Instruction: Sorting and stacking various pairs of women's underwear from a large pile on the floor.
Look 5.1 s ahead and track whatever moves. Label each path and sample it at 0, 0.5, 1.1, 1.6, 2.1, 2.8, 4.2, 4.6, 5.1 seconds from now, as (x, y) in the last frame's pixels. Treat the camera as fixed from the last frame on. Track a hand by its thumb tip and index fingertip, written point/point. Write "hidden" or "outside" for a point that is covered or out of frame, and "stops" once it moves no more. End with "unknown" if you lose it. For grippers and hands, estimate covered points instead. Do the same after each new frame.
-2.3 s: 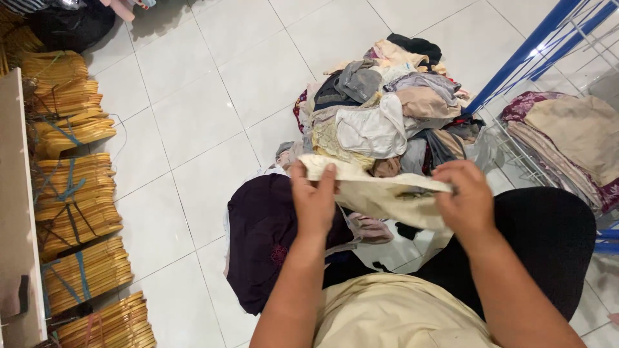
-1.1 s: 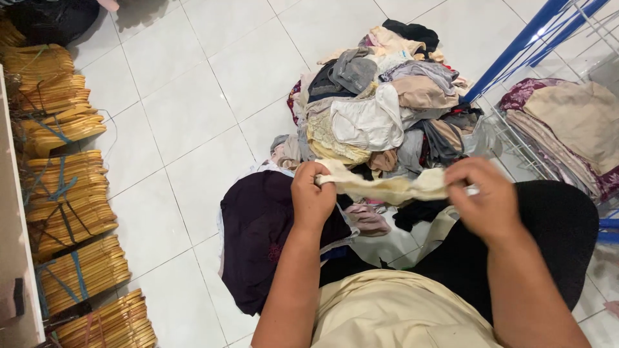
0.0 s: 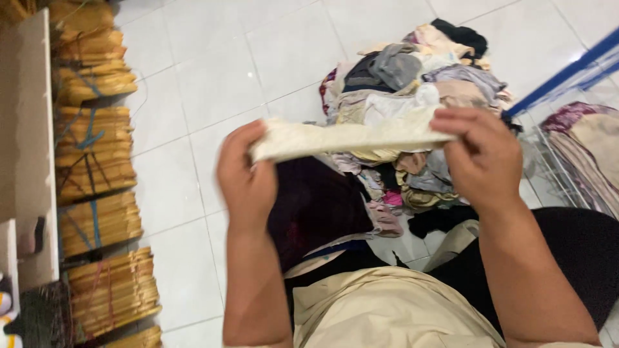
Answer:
cream floral-print underwear: (353, 137) (296, 209) (303, 209) (301, 211) (283, 149) stops
white underwear: (392, 106) (392, 106) (392, 106) (392, 106) (392, 106) (408, 113) (407, 168) (436, 174) (393, 140)
left hand: (263, 151)/(262, 129) (260, 276)/(257, 265) (280, 278)/(276, 262) (278, 265)/(238, 241) (333, 232)/(315, 208) (332, 231)/(316, 207) (383, 157)/(378, 146) (361, 150)/(351, 139) (318, 140)/(316, 130)
right hand: (452, 137)/(435, 123) (373, 222)/(358, 214) (359, 249)/(348, 232) (364, 246)/(361, 241) (418, 163)/(418, 159) (433, 129)/(438, 123) (439, 188)/(442, 174) (486, 176)/(486, 167) (469, 145)/(466, 131)

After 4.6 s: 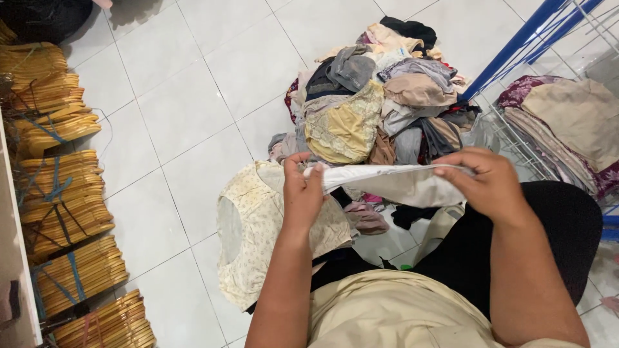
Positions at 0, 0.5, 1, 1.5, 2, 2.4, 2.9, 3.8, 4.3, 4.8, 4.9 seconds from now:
white underwear: (387, 181) (335, 157) (255, 225) (251, 240) (261, 227) stops
yellow lace-trimmed underwear: (343, 128) (343, 128) (343, 128) (343, 128) (343, 128) (343, 128) (345, 129) (399, 190) (385, 176) (394, 182) (407, 181)
left hand: (319, 165)/(309, 155) (272, 164)/(269, 154) (240, 282)/(222, 269) (243, 289)/(217, 275) (296, 241)/(263, 215) (317, 264)/(289, 243) (308, 265)/(286, 246) (408, 202)/(391, 148) (375, 159)/(377, 154) (391, 186)/(388, 176) (384, 182)/(383, 180)
right hand: (439, 173)/(438, 164) (415, 148)/(408, 135) (333, 235)/(322, 231) (343, 240)/(330, 239) (317, 255)/(300, 220) (361, 187)/(360, 179) (356, 178)/(355, 161) (398, 159)/(393, 148) (423, 158)/(428, 144) (413, 167)/(407, 160) (434, 153)/(426, 148)

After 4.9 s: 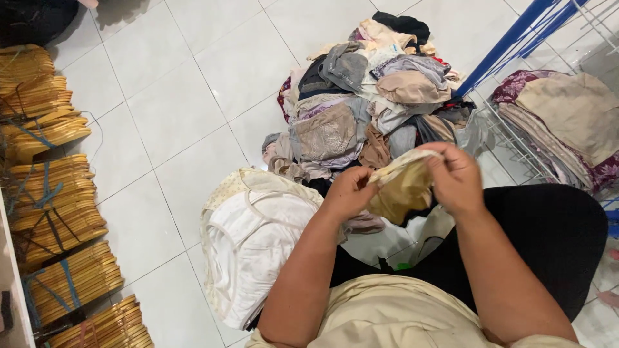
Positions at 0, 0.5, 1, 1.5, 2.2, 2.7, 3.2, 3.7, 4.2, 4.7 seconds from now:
yellow lace-trimmed underwear: (401, 186) (403, 166) (389, 162) (388, 161) (392, 159) (312, 161) (234, 240) (235, 240) (229, 245) (230, 241)
left hand: (378, 186)/(377, 183) (357, 164)/(353, 160) (326, 181)/(322, 149) (322, 176)/(328, 156) (303, 163)/(307, 152) (215, 146)/(218, 130) (227, 301)/(218, 298) (241, 296)/(234, 302) (229, 302)/(219, 297) (240, 302)/(229, 300)
right hand: (428, 156)/(420, 151) (465, 154)/(454, 156) (453, 194)/(450, 138) (449, 175)/(446, 141) (488, 138)/(483, 136) (405, 106)/(402, 102) (330, 231)/(324, 223) (341, 233)/(335, 224) (340, 230)/(333, 219) (341, 237)/(335, 227)

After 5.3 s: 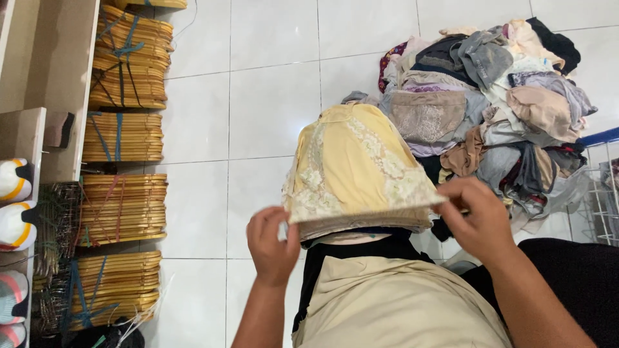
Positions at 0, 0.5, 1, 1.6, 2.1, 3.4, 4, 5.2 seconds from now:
yellow lace-trimmed underwear: (358, 166) (357, 111) (360, 173) stops
left hand: (295, 222)/(289, 213) (250, 175)/(254, 160) (287, 230)/(293, 223) (299, 240)/(302, 230) (317, 220)/(304, 206) (393, 183)/(382, 148) (393, 183)/(384, 151) (379, 207)/(367, 173)
right hand: (442, 202)/(441, 193) (466, 145)/(468, 139) (436, 221)/(432, 213) (431, 226)/(428, 217) (433, 227)/(427, 210) (489, 205)/(490, 197) (491, 204)/(491, 197) (457, 209)/(456, 202)

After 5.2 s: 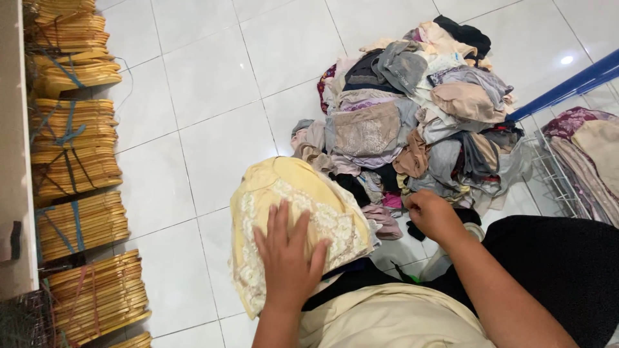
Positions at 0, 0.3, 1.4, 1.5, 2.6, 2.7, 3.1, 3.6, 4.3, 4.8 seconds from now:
beige and grey underwear: (368, 130) (368, 130) (368, 118) (393, 103) (443, 109) (443, 131) (432, 200) (471, 210) (426, 178) (425, 196)
lilac underwear: (368, 100) (368, 100) (368, 100) (411, 79) (436, 132) stops
left hand: (326, 243)/(306, 213) (320, 267)/(300, 238) (309, 272)/(289, 246) (308, 270)/(289, 245) (319, 261)/(301, 231) (321, 258)/(305, 232) (440, 264)/(423, 214) (409, 234)/(416, 222) (349, 177)/(348, 144) (346, 157)/(338, 137)
right hand: (413, 210)/(410, 204) (395, 181)/(394, 176) (396, 114)/(403, 104) (425, 101)/(436, 95) (456, 107)/(457, 111) (447, 126)/(446, 127) (434, 207)/(443, 199) (473, 209)/(482, 188) (472, 226)/(483, 195) (505, 212)/(491, 187)

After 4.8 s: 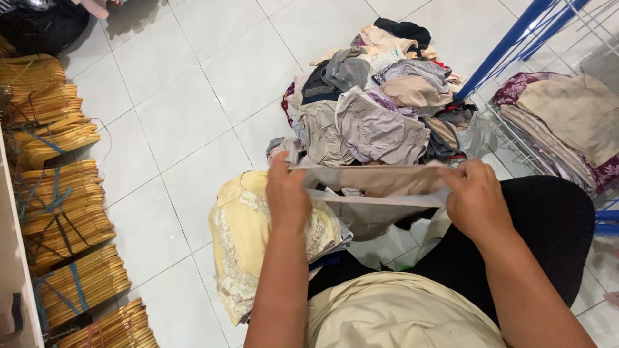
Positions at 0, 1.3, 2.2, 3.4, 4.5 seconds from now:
beige and grey underwear: (372, 193) (376, 181) (378, 190) (362, 182) (222, 215)
left hand: (302, 170)/(291, 154) (304, 173)/(304, 169) (306, 179)/(310, 170) (272, 190)/(272, 179) (125, 244)/(129, 231)
right hand: (458, 191)/(440, 171) (444, 195)/(440, 167) (451, 190)/(447, 181) (446, 161)/(442, 151) (283, 141)/(268, 141)

